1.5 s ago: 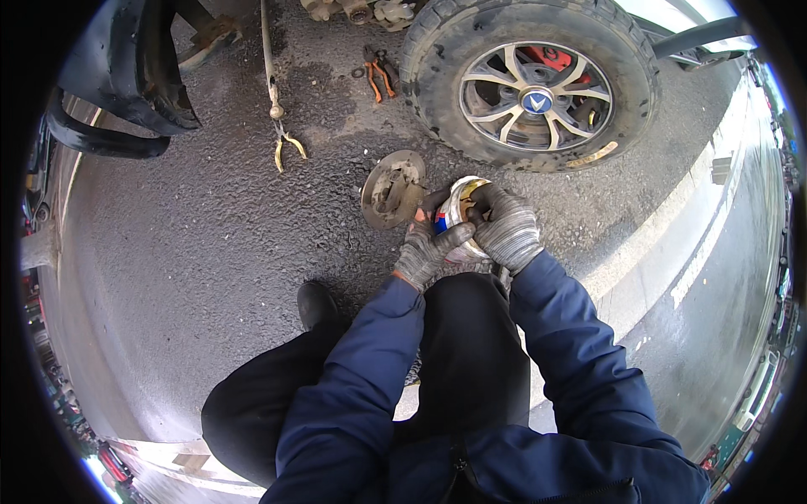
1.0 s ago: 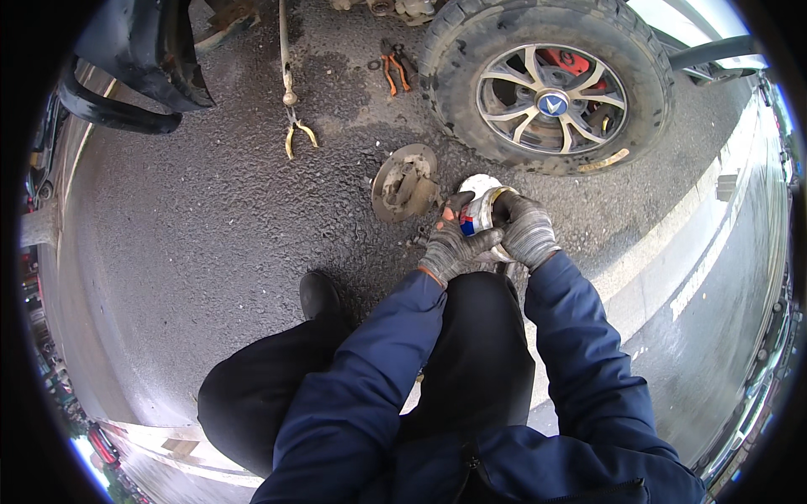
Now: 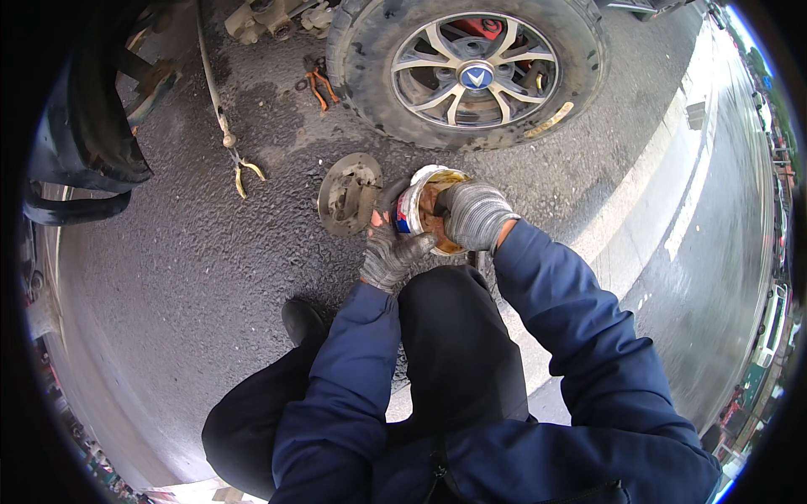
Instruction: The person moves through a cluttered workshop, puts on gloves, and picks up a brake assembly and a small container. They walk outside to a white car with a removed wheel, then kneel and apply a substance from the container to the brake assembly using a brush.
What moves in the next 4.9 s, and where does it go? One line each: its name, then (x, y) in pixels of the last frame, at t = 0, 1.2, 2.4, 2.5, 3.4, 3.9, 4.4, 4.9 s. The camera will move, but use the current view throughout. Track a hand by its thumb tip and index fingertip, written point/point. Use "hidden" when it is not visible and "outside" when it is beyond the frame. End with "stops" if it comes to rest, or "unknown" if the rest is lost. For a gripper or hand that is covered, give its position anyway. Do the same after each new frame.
open grease tub: (432, 212) (396, 211) (320, 304) stops
small grease brush: (438, 210) (433, 200) (440, 197) (442, 199) (423, 206) (416, 206) (410, 206) (385, 198)
left hand: (436, 241)/(404, 181) (387, 240)/(359, 190) (355, 205)/(363, 211) (355, 200)/(367, 202) (358, 212)/(369, 203) (362, 216)/(387, 211) (369, 215)/(388, 217) (373, 213)/(389, 212)
right hand: (444, 230)/(446, 213) (451, 201)/(439, 199) (460, 205)/(453, 204) (463, 207)/(456, 207) (443, 215)/(437, 214) (437, 213)/(430, 214) (431, 212)/(425, 213) (404, 195)/(395, 186)

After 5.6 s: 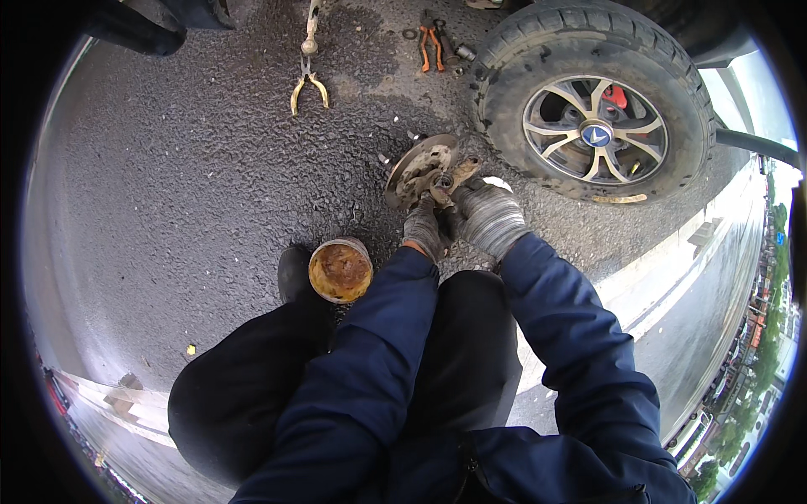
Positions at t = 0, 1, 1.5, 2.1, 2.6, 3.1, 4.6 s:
small grease brush: hidden hidden hidden hidden (430, 184) (480, 185) (452, 181)
left hand: (427, 191)/(441, 195) (433, 196)/(447, 195) (437, 242)/(441, 243) (419, 244)/(416, 245) (426, 219)/(412, 212) (437, 206)/(415, 194) (440, 208)/(414, 193)
right hand: (460, 212)/(457, 195) (434, 200)/(431, 192) (369, 274)/(364, 266) (343, 264)/(347, 261) (444, 203)/(441, 197) (495, 200)/(492, 196) (466, 183)/(466, 174)

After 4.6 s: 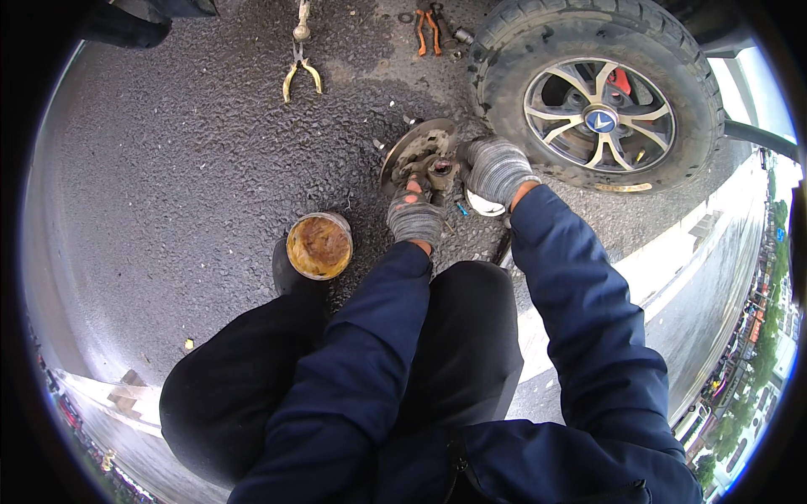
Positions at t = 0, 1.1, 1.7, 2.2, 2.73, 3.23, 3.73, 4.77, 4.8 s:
small grease brush: (450, 166) hidden (456, 165) (456, 163) (460, 161) (465, 159) (470, 157) (515, 209) (515, 207)
left hand: (438, 195)/(411, 179) (440, 194)/(412, 174) (440, 192)/(415, 177) (440, 191)/(416, 177) (441, 193)/(415, 176) (441, 202)/(415, 177) (430, 199)/(409, 179) outside outside
right hand: (465, 169)/(465, 160) (476, 158)/(473, 149) (478, 179)/(477, 171) (471, 173)/(475, 165) (463, 171)/(465, 162) (462, 175)/(465, 169) (478, 177)/(475, 174) (524, 237)/(515, 238) (524, 234)/(515, 235)

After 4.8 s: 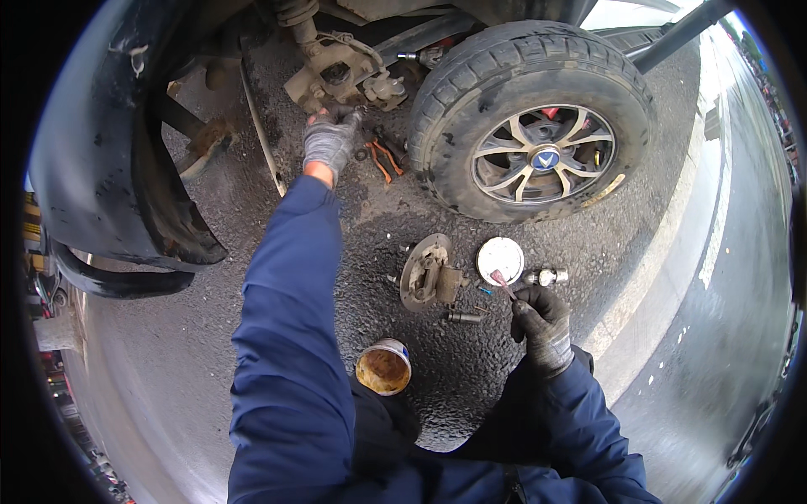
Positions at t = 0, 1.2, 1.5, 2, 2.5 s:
small grease brush: (504, 285) (494, 241) (469, 230) (468, 228) (444, 242)
left hand: (357, 112)/(350, 108) (454, 250)/(449, 246) (465, 254)/(462, 253) (453, 295)/(428, 279) (449, 303)/(430, 289)
right hand: (520, 302)/(515, 305) (500, 259)/(498, 260) (478, 248)/(477, 248) (476, 245)/(476, 247) (456, 257)/(456, 254)

